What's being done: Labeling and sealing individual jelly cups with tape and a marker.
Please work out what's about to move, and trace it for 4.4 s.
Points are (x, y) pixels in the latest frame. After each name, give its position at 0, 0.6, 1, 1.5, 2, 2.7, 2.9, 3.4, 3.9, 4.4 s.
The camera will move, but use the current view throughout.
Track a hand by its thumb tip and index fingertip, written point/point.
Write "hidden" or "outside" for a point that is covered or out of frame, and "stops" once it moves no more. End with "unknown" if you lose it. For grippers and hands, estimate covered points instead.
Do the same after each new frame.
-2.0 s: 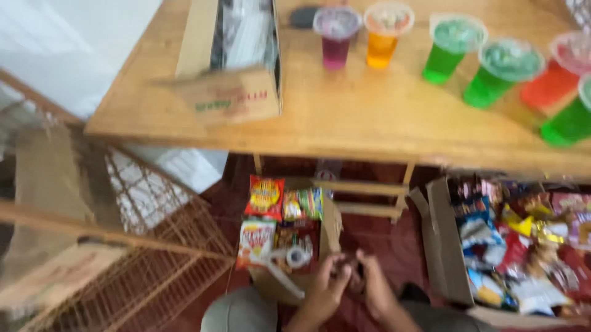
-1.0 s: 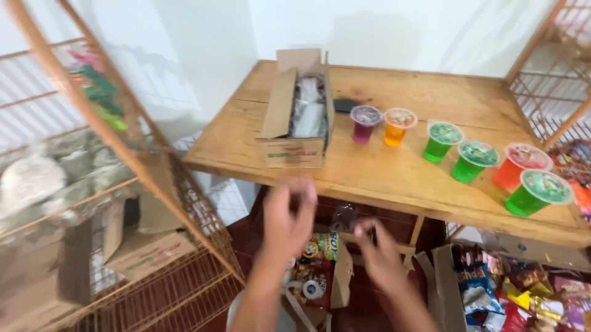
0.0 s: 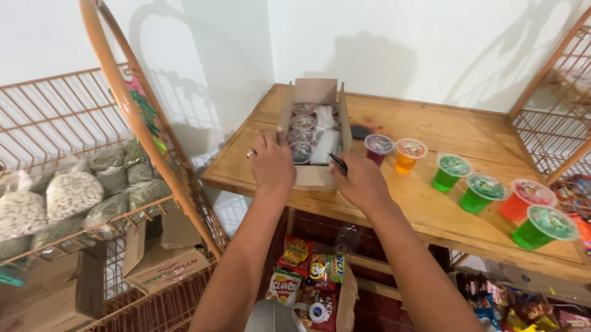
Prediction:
black marker pen: (338, 162) (333, 175) (331, 175) (345, 198) (385, 285) (346, 285) (346, 288) (349, 289) (351, 296) (403, 296)
white tape roll: (319, 312) (319, 312) (319, 312) (319, 312) (319, 312) (319, 312) (319, 312) (319, 312) (326, 306) (370, 288)
purple jelly cup: (300, 151) (300, 151) (304, 147) (279, 183) (368, 286) (334, 284) (332, 285) (330, 286) stops
open Snapy Jelly cardboard box: (312, 136) (317, 131) (317, 132) (319, 132) (322, 174) stops
left hand: (282, 155)/(281, 129) (295, 146)/(285, 140) (304, 142)/(288, 141) (259, 163)/(263, 166) (358, 269)/(358, 270) (321, 284)/(325, 275) (317, 291)/(320, 278) (316, 307)/(315, 285) (333, 320)/(318, 301) (378, 303)/(362, 279)
right hand: (332, 167)/(337, 163) (331, 179)/(336, 161) (330, 179)/(334, 158) (334, 200)/(339, 174) (368, 285)/(368, 280) (341, 288)/(337, 278) (337, 289)/(336, 282) (340, 292)/(347, 285) (343, 293)/(350, 304) (385, 291)/(376, 302)

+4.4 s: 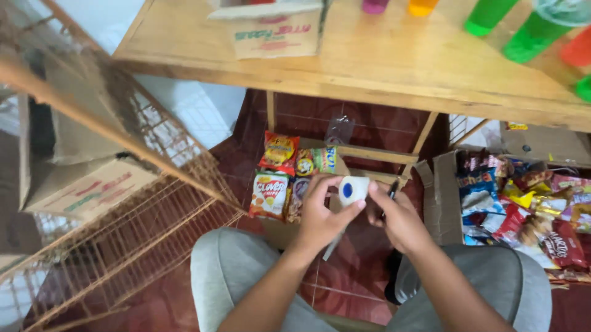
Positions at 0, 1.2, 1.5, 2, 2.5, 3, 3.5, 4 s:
black marker pen: (392, 193) (447, 212) (424, 210) (440, 206) (427, 204) (439, 203) (435, 198) (423, 207)
white tape roll: (352, 190) (416, 208) (401, 216) (400, 209) (393, 209) (398, 208) (389, 193) (384, 191)
left hand: (362, 205)/(343, 181) (404, 217)/(421, 175) (406, 225)/(414, 194) (399, 216)/(400, 197) (399, 217)/(397, 200) (401, 216)/(397, 199) (394, 197)/(388, 185) (393, 193)/(383, 182)
right hand: (371, 191)/(362, 203) (421, 205)/(409, 211) (398, 210)/(396, 212) (415, 211)/(406, 212) (406, 208)/(398, 213) (415, 206)/(407, 208) (410, 193)/(410, 195) (398, 197)/(391, 189)

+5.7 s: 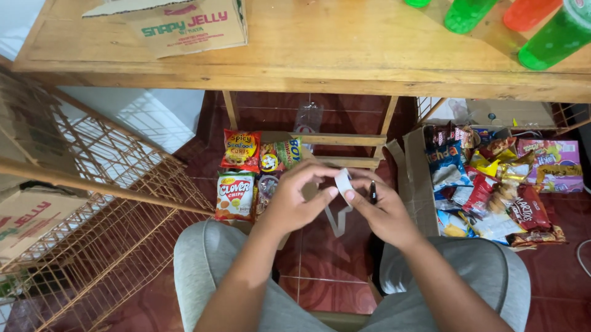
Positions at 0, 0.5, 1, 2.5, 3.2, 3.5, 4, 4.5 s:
black marker pen: (373, 193) (361, 198) (354, 199) (351, 183) (288, 145) (277, 151) (294, 136) (296, 161)
white tape roll: (344, 184) (346, 181) (350, 183) (325, 187) (274, 140) (270, 149) (267, 153) (267, 153)
left hand: (336, 192)/(338, 173) (335, 189)/(335, 182) (334, 192)/(335, 182) (311, 186)/(317, 177) (250, 182)/(245, 173) (246, 180)/(240, 170) (245, 180)/(241, 174) (256, 182)/(263, 173)
right hand: (347, 197)/(342, 191) (341, 200)/(343, 186) (348, 204)/(349, 185) (329, 193)/(326, 191) (278, 150)/(280, 139) (274, 157)/(278, 144) (282, 145)/(285, 134) (276, 175)/(275, 173)

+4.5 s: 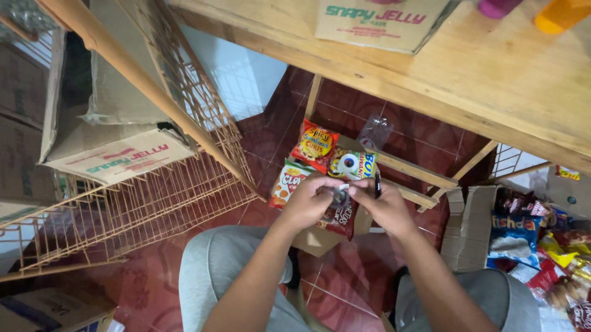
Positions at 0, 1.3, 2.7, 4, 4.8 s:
black marker pen: (378, 185) (367, 187) (508, 258) (515, 254) (500, 248)
purple jelly cup: (339, 197) (341, 198) (473, 240) (461, 237) (456, 236)
left hand: (332, 192)/(341, 185) (332, 195)/(328, 193) (479, 254)/(486, 227) (474, 250)/(483, 222) (463, 246)/(472, 219)
right hand: (352, 192)/(350, 188) (350, 195)/(358, 184) (479, 255)/(482, 255) (462, 242)/(491, 242) (455, 236)/(477, 232)

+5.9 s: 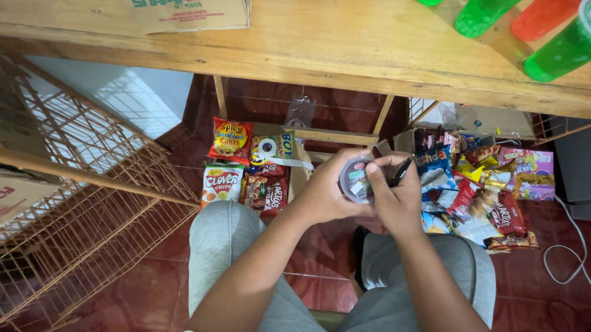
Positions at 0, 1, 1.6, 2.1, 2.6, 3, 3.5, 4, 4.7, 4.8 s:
black marker pen: (402, 172) (406, 178) (457, 178) (413, 201) (461, 192) (392, 206) (400, 237) (398, 236) (397, 204) (402, 198)
purple jelly cup: (360, 179) (346, 178) (349, 183) (349, 188) (345, 192) (345, 195) (344, 200) (340, 201) (342, 197) (342, 194)
left hand: (371, 208)/(367, 150) (356, 204)/(356, 153) (357, 207)/(362, 159) (354, 214)/(362, 164) (352, 216)/(359, 167) (349, 221)/(359, 170) (349, 230)/(359, 176) (345, 229)/(356, 177) (346, 224)/(356, 173) (344, 223)/(355, 171)
right hand: (371, 167)/(381, 163) (436, 164)/(405, 187) (471, 177)/(433, 194) (472, 190)/(394, 202) (517, 189)/(439, 207) (444, 185)/(368, 194) (346, 215)/(367, 220) (344, 207)/(366, 217) (397, 192)/(399, 193) (399, 181)/(394, 179)

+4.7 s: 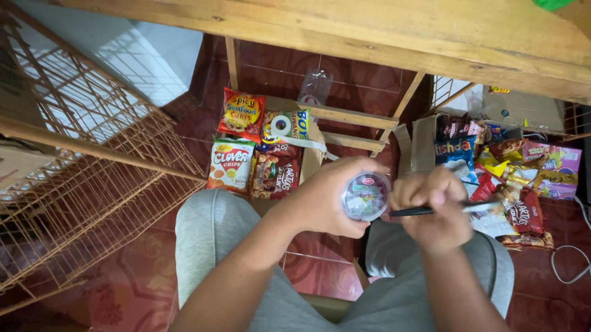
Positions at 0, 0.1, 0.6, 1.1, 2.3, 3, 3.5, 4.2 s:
black marker pen: (427, 210) (434, 204) (397, 180) (415, 102) (365, 138) hidden hidden (373, 158)
white tape roll: (281, 125) (281, 125) (281, 125) (281, 125) hidden (294, 118) (291, 127) (331, 165)
purple jelly cup: (366, 196) (365, 192) (360, 165) (380, 68) outside stops
left hand: (366, 224)/(383, 171) (364, 223)/(382, 168) (375, 196)/(348, 135) (396, 103)/(357, 36) (298, 133)/(299, 123) (263, 132)/(267, 128) (261, 135)/(262, 131) (327, 173)/(335, 152)
right hand: (429, 197)/(430, 198) (433, 185)/(427, 182) (364, 191)/(370, 150) (382, 102)/(401, 42) (342, 139)/(343, 132) (295, 131)/(299, 111) (294, 135)/(298, 123) (346, 172)/(341, 165)

